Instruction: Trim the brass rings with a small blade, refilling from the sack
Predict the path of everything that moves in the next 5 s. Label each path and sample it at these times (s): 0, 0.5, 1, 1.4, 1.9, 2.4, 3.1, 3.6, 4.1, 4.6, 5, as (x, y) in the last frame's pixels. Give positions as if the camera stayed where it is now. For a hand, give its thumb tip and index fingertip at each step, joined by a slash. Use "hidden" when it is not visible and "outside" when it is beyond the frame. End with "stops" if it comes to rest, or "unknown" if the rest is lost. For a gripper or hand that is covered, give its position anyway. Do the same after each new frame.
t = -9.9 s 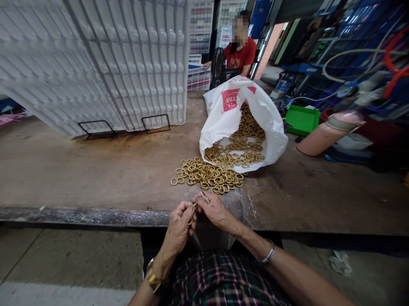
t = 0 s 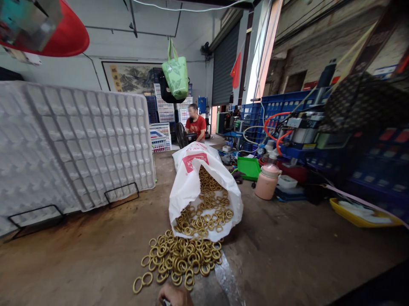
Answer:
small blade with white-wrapped handle: hidden hidden (169, 301) (173, 300) (170, 305) (169, 305) outside outside (146, 289) (141, 287) (155, 299)
brass ring: (147, 279) (147, 279) (147, 279) (147, 279) (147, 279) (147, 279) (147, 279) (147, 279) (147, 279) (149, 290) (151, 301)

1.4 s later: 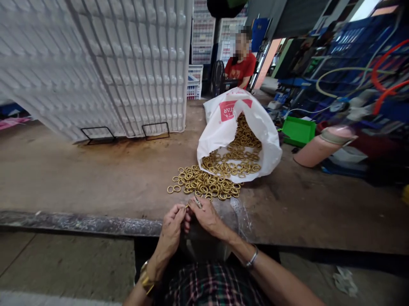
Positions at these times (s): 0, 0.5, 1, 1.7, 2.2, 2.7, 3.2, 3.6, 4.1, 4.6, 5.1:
small blade with white-wrapped handle: (197, 202) (195, 204) (195, 204) (196, 205) (187, 211) (177, 192) (173, 191) (184, 199) (192, 200) stops
brass ring: (187, 207) (186, 208) (186, 209) (185, 210) (183, 212) (166, 222) (162, 226) hidden hidden hidden hidden
brass ring: (177, 188) (177, 188) (177, 188) (177, 188) (177, 188) (177, 188) (179, 194) (180, 199) (182, 206) stops
left hand: (185, 207)/(188, 213) (186, 209)/(189, 215) (186, 210)/(189, 215) (184, 209)/(185, 216) (182, 211)/(184, 218) (166, 217)/(167, 219) (164, 211)/(162, 220) (171, 205)/(171, 204) (179, 206)/(180, 211) (183, 207)/(184, 212) (180, 209)/(181, 215)
right hand: (190, 201)/(191, 210) (187, 204)/(189, 211) (187, 203)/(190, 214) (189, 203)/(188, 211) (193, 213)/(188, 210) (184, 196)/(179, 188) (181, 191)/(176, 184) (185, 200)/(180, 199) (184, 199)/(186, 208) (184, 202)/(186, 209) (186, 201)/(183, 205)

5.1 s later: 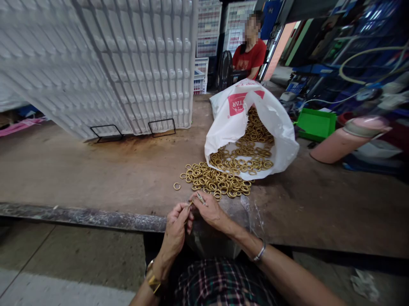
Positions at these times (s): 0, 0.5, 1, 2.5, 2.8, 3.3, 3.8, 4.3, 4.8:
small blade with white-wrapped handle: (200, 199) (195, 208) (193, 208) (198, 205) (194, 209) (191, 208) (195, 210) (194, 209) (201, 202)
left hand: (189, 206)/(190, 212) (188, 207)/(189, 212) (188, 208)/(189, 216) (189, 210)/(191, 215) (189, 209)/(191, 216) (188, 210)/(189, 215) (188, 211)/(190, 216) (188, 210)/(189, 217) (191, 215)/(193, 219)
right hand: (194, 198)/(191, 203) (200, 210)/(194, 210) (199, 209)/(195, 207) (197, 206)/(195, 210) (198, 211)/(194, 213) (199, 207)/(196, 206) (201, 213)/(195, 211) (199, 211)/(196, 208) (196, 202)/(197, 211)

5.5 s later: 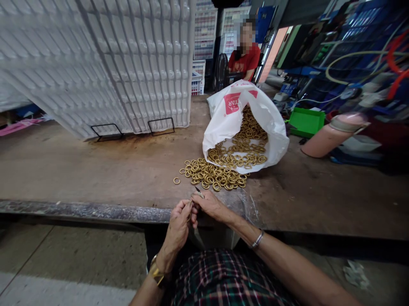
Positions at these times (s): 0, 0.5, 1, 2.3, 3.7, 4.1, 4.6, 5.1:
small blade with white-wrapped handle: (200, 193) (201, 193) (195, 203) (207, 202) (202, 203) (195, 204) (208, 190) (207, 189)
brass ring: (177, 180) (177, 180) (177, 180) (177, 181) (180, 189) (187, 190) (196, 190) (196, 195)
left hand: (192, 202)/(194, 207) (190, 204)/(192, 208) (190, 207)/(191, 210) (176, 178)/(175, 178) (178, 187)/(181, 186) (191, 194)/(192, 195) (194, 192)/(192, 191) (195, 195)/(197, 198)
right hand: (193, 197)/(195, 207) (194, 198)/(197, 206) (198, 206)/(195, 207) (215, 202)/(209, 199) (206, 205)/(197, 197) (196, 202)/(187, 191) (200, 190)/(198, 194) (199, 189)/(200, 201)

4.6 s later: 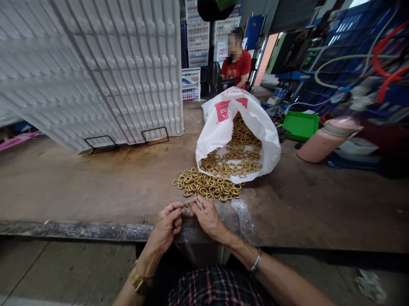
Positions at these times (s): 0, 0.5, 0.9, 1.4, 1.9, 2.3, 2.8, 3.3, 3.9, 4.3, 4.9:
small blade with white-wrapped handle: (199, 204) (198, 203) (196, 206) (197, 206) (191, 215) (191, 215) (191, 204) (187, 194) (197, 195) (194, 201) (195, 200)
brass ring: (187, 205) (187, 211) (187, 211) (185, 211) (185, 210) (184, 212) (182, 217) (175, 219) hidden hidden hidden
brass ring: hidden hidden hidden hidden hidden hidden hidden hidden (191, 193) (184, 208) (185, 208)
left hand: (184, 208)/(183, 206) (185, 211)/(188, 213) (187, 211)/(188, 215) (185, 212)/(186, 218) (183, 211)/(183, 215) (183, 211)/(183, 217) (182, 215)/(182, 224) (177, 214)/(177, 216) (174, 209)/(175, 209) (182, 205)/(184, 208) (185, 207)/(186, 213)
right hand: (191, 204)/(189, 209) (189, 203)/(191, 216) (188, 206)/(191, 214) (188, 205)/(192, 214) (194, 217)/(188, 216) (197, 216)/(189, 214) (198, 212)/(193, 207) (195, 198)/(189, 190) (192, 195)/(190, 198) (186, 203)/(190, 210) (187, 203)/(190, 210)

